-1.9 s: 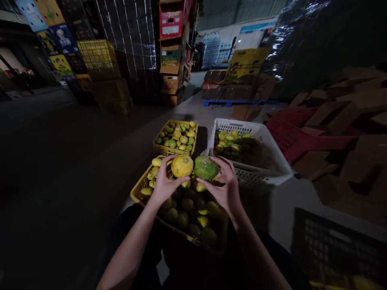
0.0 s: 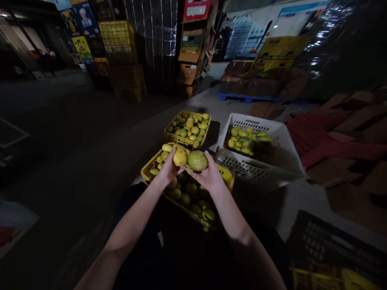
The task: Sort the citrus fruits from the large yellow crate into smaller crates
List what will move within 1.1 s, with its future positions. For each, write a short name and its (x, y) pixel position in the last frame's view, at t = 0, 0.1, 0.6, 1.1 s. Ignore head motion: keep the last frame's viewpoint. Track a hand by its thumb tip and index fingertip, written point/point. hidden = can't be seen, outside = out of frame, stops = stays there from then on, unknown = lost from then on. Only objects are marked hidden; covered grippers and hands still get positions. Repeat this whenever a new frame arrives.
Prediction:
yellow lemon with brown spots: (180, 157) (179, 151) (184, 160) (204, 160)
large green citrus fruit: (198, 160) (201, 158) (214, 160) (230, 165)
left hand: (176, 149)/(184, 154) (183, 150)/(178, 148) (181, 147)/(187, 145) (198, 146)/(203, 143)
right hand: (201, 149)/(194, 155) (199, 151)/(199, 152) (222, 155)/(218, 149) (246, 154)/(238, 151)

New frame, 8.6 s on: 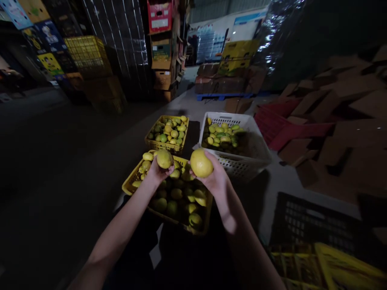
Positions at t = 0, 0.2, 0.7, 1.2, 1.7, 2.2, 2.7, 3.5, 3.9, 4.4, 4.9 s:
smooth yellow lemon: (201, 163) (199, 167) (196, 161) (190, 158) (190, 156) (181, 156) (185, 159) (188, 163) stops
left hand: (162, 154)/(168, 153) (163, 155)/(169, 149) (166, 156)/(174, 150) (158, 153)/(171, 151) (157, 146)/(162, 139) (150, 145)/(156, 144) (155, 152)/(165, 150) (156, 151)/(165, 150) (157, 151)/(166, 150) (158, 151)/(167, 150) (157, 150)/(170, 151)
right hand: (202, 149)/(197, 154) (199, 152)/(194, 155) (199, 151)/(201, 153) (193, 150)/(191, 150) (198, 145)/(193, 147) (177, 154)/(181, 149) (188, 147)/(188, 150) (195, 147)/(191, 153) (195, 148)/(194, 153) (197, 148)/(196, 154) (194, 148)/(191, 153)

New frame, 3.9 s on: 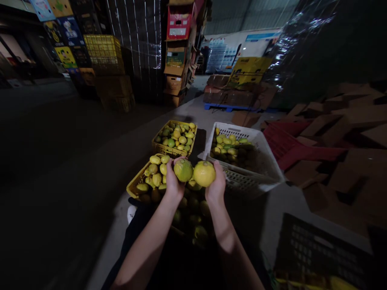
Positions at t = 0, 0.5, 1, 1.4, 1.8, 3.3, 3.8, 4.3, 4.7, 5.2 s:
small green lemon: (183, 170) (183, 170) (183, 173) (182, 174) (182, 173) (181, 171) (181, 171) (182, 168) (183, 164) (173, 165)
left hand: (172, 157)/(181, 158) (172, 157)/(182, 157) (173, 156)/(188, 159) (173, 157)/(188, 160) (173, 158)/(188, 160) (174, 162)/(180, 158) (174, 161)/(180, 158) (171, 157)/(181, 154) (177, 158)/(182, 156) (167, 155)/(169, 149)

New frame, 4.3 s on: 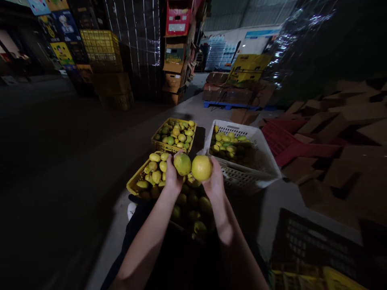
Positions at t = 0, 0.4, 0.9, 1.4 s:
smooth yellow lemon: (201, 168) (199, 165) (210, 169) (205, 172)
small green lemon: (183, 164) (183, 161) (174, 161) (177, 163)
left hand: (171, 154)/(182, 151) (177, 155)/(183, 153) (167, 152)/(170, 146) (165, 154)/(170, 150)
right hand: (210, 155)/(203, 158) (204, 154)/(196, 160) (217, 157)/(206, 156) (206, 162)/(206, 160)

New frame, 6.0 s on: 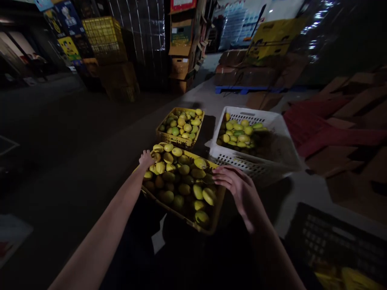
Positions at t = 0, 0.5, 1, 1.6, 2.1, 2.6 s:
yellow-green lemon: hidden hidden hidden (183, 164) (194, 160) (211, 163)
right hand: (219, 169)/(217, 169) (247, 170)/(243, 171) (216, 163)/(213, 163) (179, 153)/(189, 153) (193, 150)/(191, 152) (210, 155)/(206, 157)

